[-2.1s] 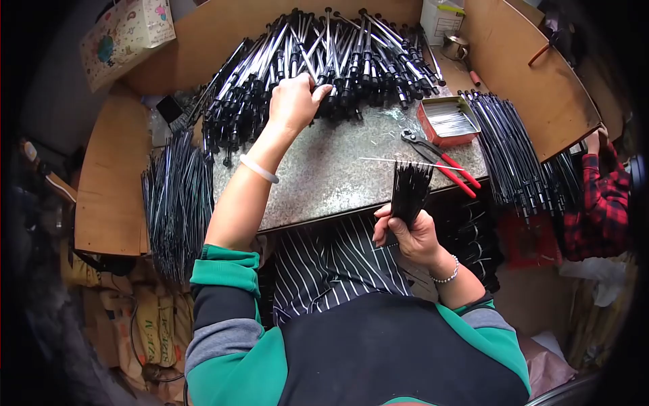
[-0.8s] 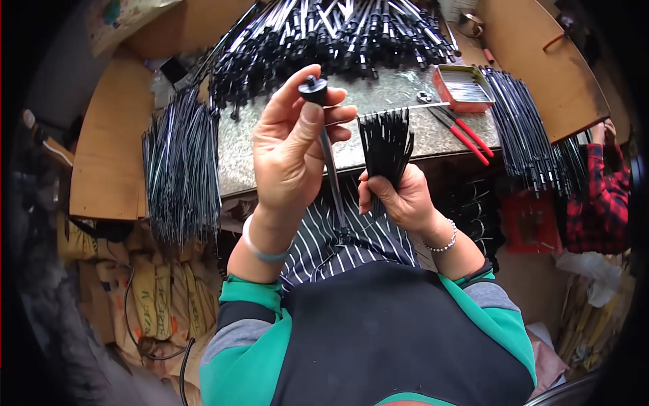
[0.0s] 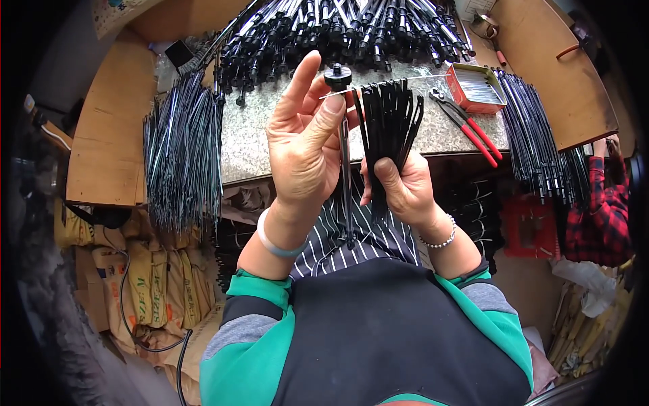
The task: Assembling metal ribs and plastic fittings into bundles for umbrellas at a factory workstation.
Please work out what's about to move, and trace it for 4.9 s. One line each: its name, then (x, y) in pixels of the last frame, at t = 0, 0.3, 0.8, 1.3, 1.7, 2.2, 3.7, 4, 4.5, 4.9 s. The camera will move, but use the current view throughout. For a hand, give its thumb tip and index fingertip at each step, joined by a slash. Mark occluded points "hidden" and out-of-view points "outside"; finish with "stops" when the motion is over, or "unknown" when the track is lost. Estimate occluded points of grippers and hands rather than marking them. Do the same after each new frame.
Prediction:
metal umbrella shaft with black fittings: (345, 162) (350, 163) (356, 160) (367, 162) (368, 163) (369, 165) (371, 156) stops
bundle of black umbrella ribs threaded on wire: (385, 142) (385, 139) (384, 137) (383, 144) (383, 140) (380, 141) (382, 135) (375, 136) (376, 140) (371, 140)
left hand: (332, 100)/(314, 54) (334, 102)/(332, 65) (339, 103)/(339, 68) (343, 103)/(357, 77) (340, 105)/(361, 80) (339, 104)/(368, 83) (370, 98)/(374, 74) (360, 100)/(355, 75) (355, 105)/(366, 84) (333, 102)/(367, 82)
right hand: (379, 165)/(363, 167) (378, 161)/(360, 168) (377, 157)/(360, 167) (378, 156)/(363, 149) (374, 158)/(368, 148) (372, 158)/(360, 140) (372, 142)/(372, 130) (378, 143)/(389, 127) (384, 139)/(386, 129) (384, 143)/(382, 137)

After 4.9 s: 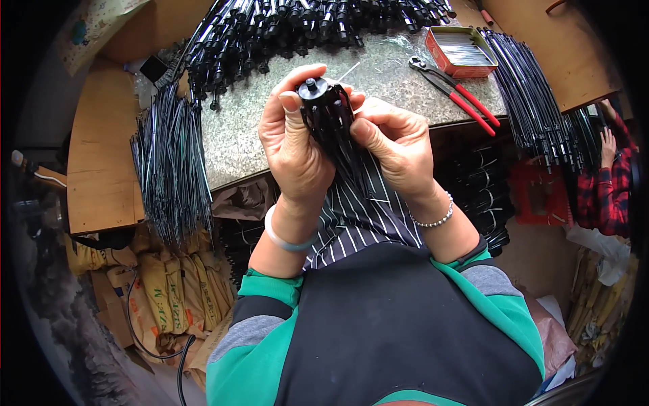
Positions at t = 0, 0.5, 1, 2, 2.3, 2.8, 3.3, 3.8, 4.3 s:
metal umbrella shaft with black fittings: (335, 142) (324, 138) (320, 165) (281, 135) (283, 131) (285, 135) (293, 151) (301, 149) (314, 146)
bundle of black umbrella ribs threaded on wire: (333, 130) (320, 130) (321, 170) (281, 140) (283, 136) (285, 140) (293, 158) (300, 155) (312, 153)
red-handled cutting pliers: (453, 91) (453, 91) (453, 91) (445, 99) (391, 125) (382, 132) (388, 179) (383, 164) (399, 151)
left hand: (276, 99)/(317, 67) (250, 95)/(321, 43) (360, 142)/(352, 103) (311, 112)/(310, 90) (311, 109)/(313, 89) (317, 114)/(312, 87) (333, 135)/(336, 111) (338, 139)/(344, 120) (342, 135)/(351, 115)
right hand: (351, 129)/(348, 123) (340, 159)/(331, 155) (344, 175)/(359, 130) (460, 155)/(455, 141) (433, 175)/(431, 149) (434, 177)/(434, 155) (432, 234)/(409, 201) (415, 217)/(400, 148) (433, 178)/(443, 175)

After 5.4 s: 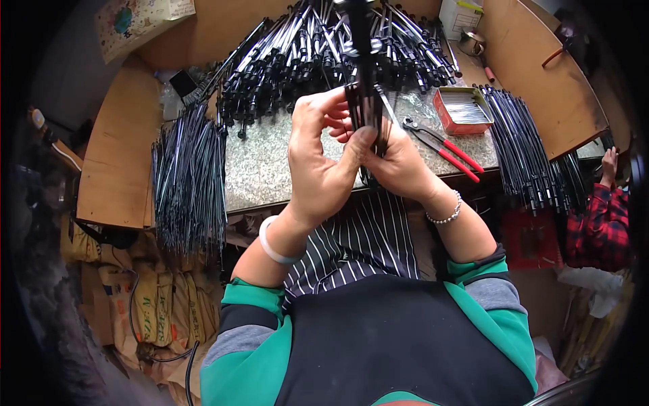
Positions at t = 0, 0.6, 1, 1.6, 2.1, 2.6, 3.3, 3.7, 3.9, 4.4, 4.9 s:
metal umbrella shaft with black fittings: (364, 76) (356, 75) (373, 69) (375, 72) (363, 77) (361, 89) (356, 82) (358, 81) (359, 78) (380, 66) (365, 83)
bundle of black umbrella ribs threaded on wire: (367, 127) (369, 132) (377, 126) (377, 131) (379, 128) (383, 131) (374, 132) (372, 133) (370, 134) (373, 113) (373, 136)
left hand: (371, 130)/(346, 95) (383, 96)/(361, 57) (388, 83)/(360, 24) (391, 89)/(377, 52) (374, 101)/(363, 65) (373, 110)/(361, 78) (371, 109)/(348, 80) (374, 109)/(350, 80) (376, 109)/(351, 77) (392, 98)/(359, 46) (367, 112)/(352, 31)
right hand: (346, 147)/(344, 111) (390, 121)/(385, 77) (388, 113)/(398, 88) (379, 120)/(391, 103) (389, 133)/(393, 124) (384, 147)/(388, 118) (374, 133)/(382, 105) (376, 136)/(381, 107) (377, 135)/(381, 104) (377, 122)/(391, 84) (375, 133)/(352, 102)

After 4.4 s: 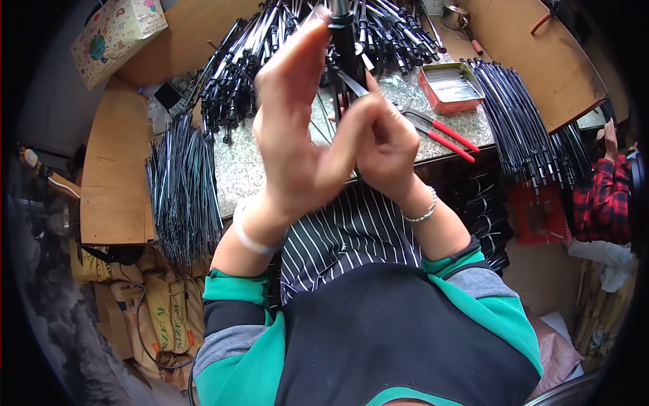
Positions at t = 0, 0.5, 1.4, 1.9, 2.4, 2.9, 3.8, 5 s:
metal umbrella shaft with black fittings: (346, 56) (327, 78) (326, 67) (323, 62) (322, 67) (322, 64) (305, 157) (292, 138)
bundle of black umbrella ribs threaded on wire: (345, 107) (343, 134) (344, 126) (342, 123) (332, 118) (335, 117) (316, 181) (299, 161)
red-handled cutting pliers: (435, 130) (435, 130) (435, 130) (435, 130) (435, 130) (435, 130) (435, 130) (373, 166)
left hand: (349, 93)/(303, 42) (328, 111)/(301, 26) (340, 92)/(338, 50) (332, 85)/(322, 31) (353, 92)/(325, 32) (351, 92)/(329, 34) (354, 155)/(360, 136) (323, 149)/(328, 127)
right hand: (351, 116)/(360, 73) (347, 129)/(320, 98) (342, 136)/(348, 110) (341, 132)/(348, 118) (344, 133)/(353, 110) (340, 132)/(349, 117) (353, 213)/(377, 138) (413, 212)/(416, 195)

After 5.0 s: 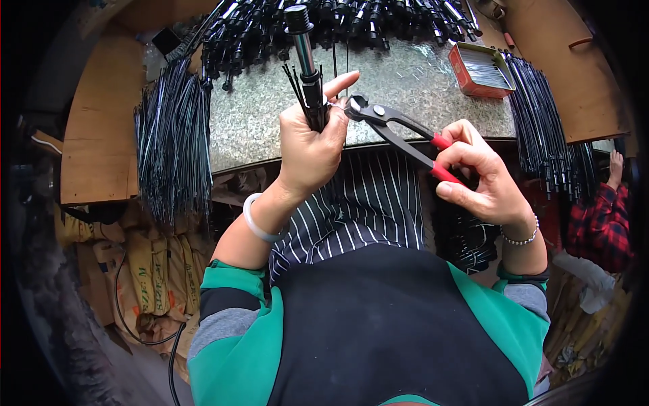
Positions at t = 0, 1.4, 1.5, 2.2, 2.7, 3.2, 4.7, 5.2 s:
metal umbrella shaft with black fittings: (311, 86) (305, 91) (306, 91) (317, 97) (320, 107) (322, 111) (407, 206) (546, 94)
bundle of black umbrella ribs threaded on wire: (315, 114) (309, 118) (310, 118) (319, 125) (323, 133) (324, 136) (369, 164) (544, 86)
red-handled cutting pliers: (404, 133) (419, 128) (414, 131) (406, 146) (396, 167) (401, 180) (442, 109) (442, 109)
left hand: (346, 105)/(357, 81) (343, 106)/(352, 83) (344, 106)/(353, 84) (347, 112)/(355, 88) (360, 127)/(369, 98) (366, 132)/(368, 98) (407, 230)/(458, 201) (374, 216)/(387, 192)
right hand: (440, 194)/(445, 174) (458, 198)/(460, 173) (454, 200)/(457, 175) (440, 190)/(447, 169) (424, 224)/(417, 171) (428, 227)/(414, 197) (413, 119)/(356, 144) (543, 99)/(550, 78)

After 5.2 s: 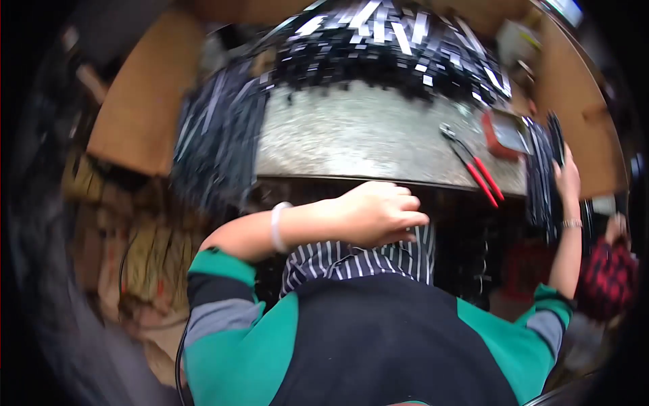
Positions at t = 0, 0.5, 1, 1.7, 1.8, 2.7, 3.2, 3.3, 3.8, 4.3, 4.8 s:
red-handled cutting pliers: (471, 162) (471, 162) (482, 157) (487, 155) (485, 154) hidden hidden hidden hidden hidden hidden
bundle of loose black umbrella ribs: hidden hidden hidden hidden (205, 100) (428, 99) (404, 158) (391, 174) (397, 178) (422, 153) (410, 148)
left hand: (407, 239)/(422, 220) (233, 89)/(220, 86) (237, 93)/(227, 88) (230, 77)/(214, 75) (223, 74)/(208, 72) (417, 131)/(411, 107) (390, 220)/(394, 233) (383, 232)/(387, 249) (380, 256)/(380, 277) (395, 251)/(391, 224) (414, 107)/(384, 29)
right hand: (555, 161)/(563, 143) (511, 151)/(518, 137) (483, 167)/(494, 153) (490, 166)/(501, 155) (490, 166)/(501, 154) (400, 68)/(403, 72) (407, 96)/(421, 93) (406, 133)/(439, 109) (417, 217)/(414, 227) (439, 239)/(433, 224) (441, 261)/(433, 231)

